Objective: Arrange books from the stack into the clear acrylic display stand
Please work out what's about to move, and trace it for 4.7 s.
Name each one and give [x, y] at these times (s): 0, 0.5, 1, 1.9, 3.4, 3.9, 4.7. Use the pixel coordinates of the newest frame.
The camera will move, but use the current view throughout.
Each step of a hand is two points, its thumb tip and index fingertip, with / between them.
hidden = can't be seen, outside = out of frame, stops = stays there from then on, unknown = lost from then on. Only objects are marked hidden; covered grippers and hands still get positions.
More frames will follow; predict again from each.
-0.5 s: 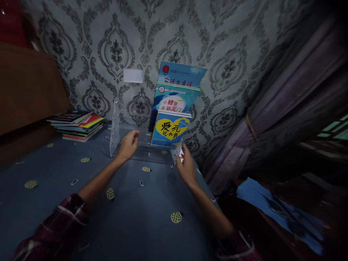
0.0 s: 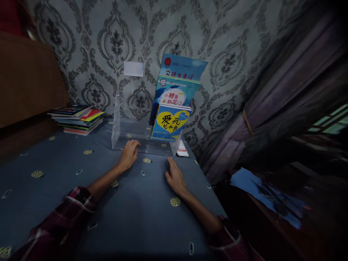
Earth book with black back cover: [70, 111] [70, 111] [70, 111] [70, 111] [72, 109] [69, 123] [83, 155]
left hand: [135, 149]/[141, 147] [137, 173]/[141, 173] [135, 171]/[137, 174] [85, 134]/[90, 133] [68, 118]/[72, 118] [77, 137]/[80, 137] [83, 139]/[79, 138]
right hand: [166, 172]/[166, 158] [162, 170]/[159, 164] unknown

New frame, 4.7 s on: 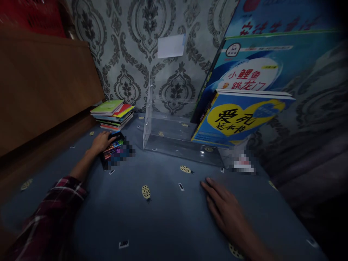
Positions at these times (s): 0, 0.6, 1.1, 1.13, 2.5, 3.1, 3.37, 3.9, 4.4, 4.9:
Earth book with black back cover: [116, 151] [128, 176] [182, 226] [185, 229] [198, 224] [199, 217] [198, 218] [198, 213] [186, 194] [180, 192]
left hand: [116, 136]/[113, 135] [128, 158]/[119, 156] [182, 187]/[182, 181] [186, 188]/[186, 182] [180, 189]/[186, 186] outside outside outside [201, 208]/[195, 199] [175, 191]/[172, 172]
right hand: [209, 196]/[199, 183] [195, 191]/[185, 183] [199, 191]/[188, 183] [199, 191]/[188, 182] [214, 192]/[200, 179] [213, 193]/[201, 178] [212, 193]/[201, 179] [224, 186]/[219, 184] [205, 190]/[198, 177] [198, 192]/[194, 175]

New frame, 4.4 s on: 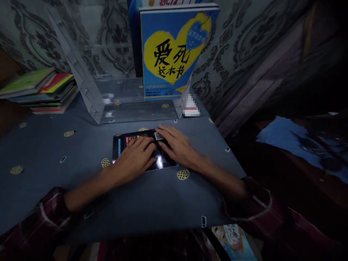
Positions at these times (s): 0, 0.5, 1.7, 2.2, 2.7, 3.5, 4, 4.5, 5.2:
left hand: [156, 157]/[153, 152] [135, 152]/[131, 137] [163, 165]/[163, 155] [165, 164]/[164, 158] [158, 162]/[163, 158] [123, 152]/[125, 143] [137, 178]/[131, 162] [141, 183]/[144, 169] [135, 171]/[138, 164]
right hand: [160, 142]/[154, 133] [155, 146]/[152, 132] [166, 137]/[159, 141] [171, 141]/[166, 148] [170, 149]/[165, 148] [170, 160]/[162, 155] [174, 142]/[163, 141] [156, 167]/[146, 166] [153, 178]/[145, 176]

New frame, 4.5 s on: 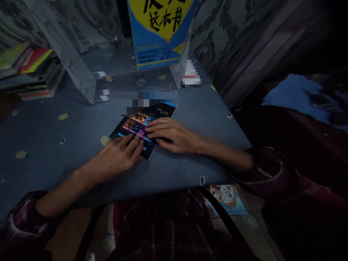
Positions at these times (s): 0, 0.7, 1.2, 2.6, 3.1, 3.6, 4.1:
Earth book with black back cover: [144, 127] [145, 128] [145, 129] [160, 185] [152, 114] [146, 95] [142, 52]
left hand: [142, 155]/[144, 143] [135, 143]/[137, 138] [128, 129]/[131, 127] [129, 192]/[150, 176] [131, 132]/[137, 122] [127, 98]/[131, 100] [116, 47]/[126, 70]
right hand: [156, 139]/[146, 139] [153, 148]/[145, 148] [165, 116]/[159, 108] [187, 182]/[164, 177] [175, 120]/[171, 123] [168, 95]/[167, 102] [174, 58]/[169, 64]

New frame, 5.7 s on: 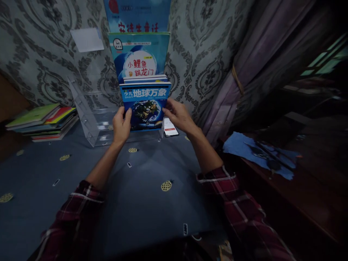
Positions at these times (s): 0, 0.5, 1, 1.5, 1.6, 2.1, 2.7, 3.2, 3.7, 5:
Earth book with black back cover: [146, 108] [145, 111] [147, 118] [147, 117] [147, 117] [147, 117] [147, 118] [148, 120] [149, 124] [151, 121]
left hand: [131, 107]/[128, 117] [131, 110]/[130, 119] [132, 120]/[130, 123] [132, 121]/[131, 124] [132, 121]/[131, 124] [132, 122]/[131, 123] [132, 121]/[127, 120] [136, 120]/[128, 118] [140, 125]/[131, 117] [49, 120]/[42, 116]
right hand: [163, 110]/[159, 107] [161, 113]/[158, 111] [162, 116]/[161, 111] [161, 117]/[162, 112] [161, 116]/[161, 111] [162, 117]/[161, 106] [162, 117]/[162, 103] [162, 120]/[160, 106] [163, 126]/[160, 107] [123, 173]/[118, 178]

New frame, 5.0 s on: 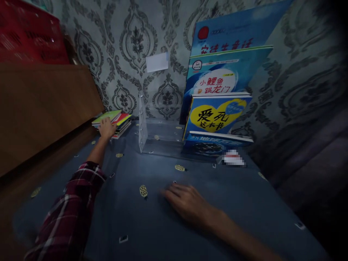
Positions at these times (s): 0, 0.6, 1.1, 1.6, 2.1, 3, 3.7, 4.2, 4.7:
light green book: [108, 117] [109, 116] [112, 115] [112, 116] [110, 118] [108, 131] [109, 151] [110, 154] hidden
left hand: [116, 123]/[112, 119] [115, 125]/[110, 121] [111, 121]/[108, 123] [109, 124]/[108, 124] [107, 128]/[110, 122] [108, 144]/[110, 140] [117, 154]/[115, 154] [116, 145]/[111, 144] unknown

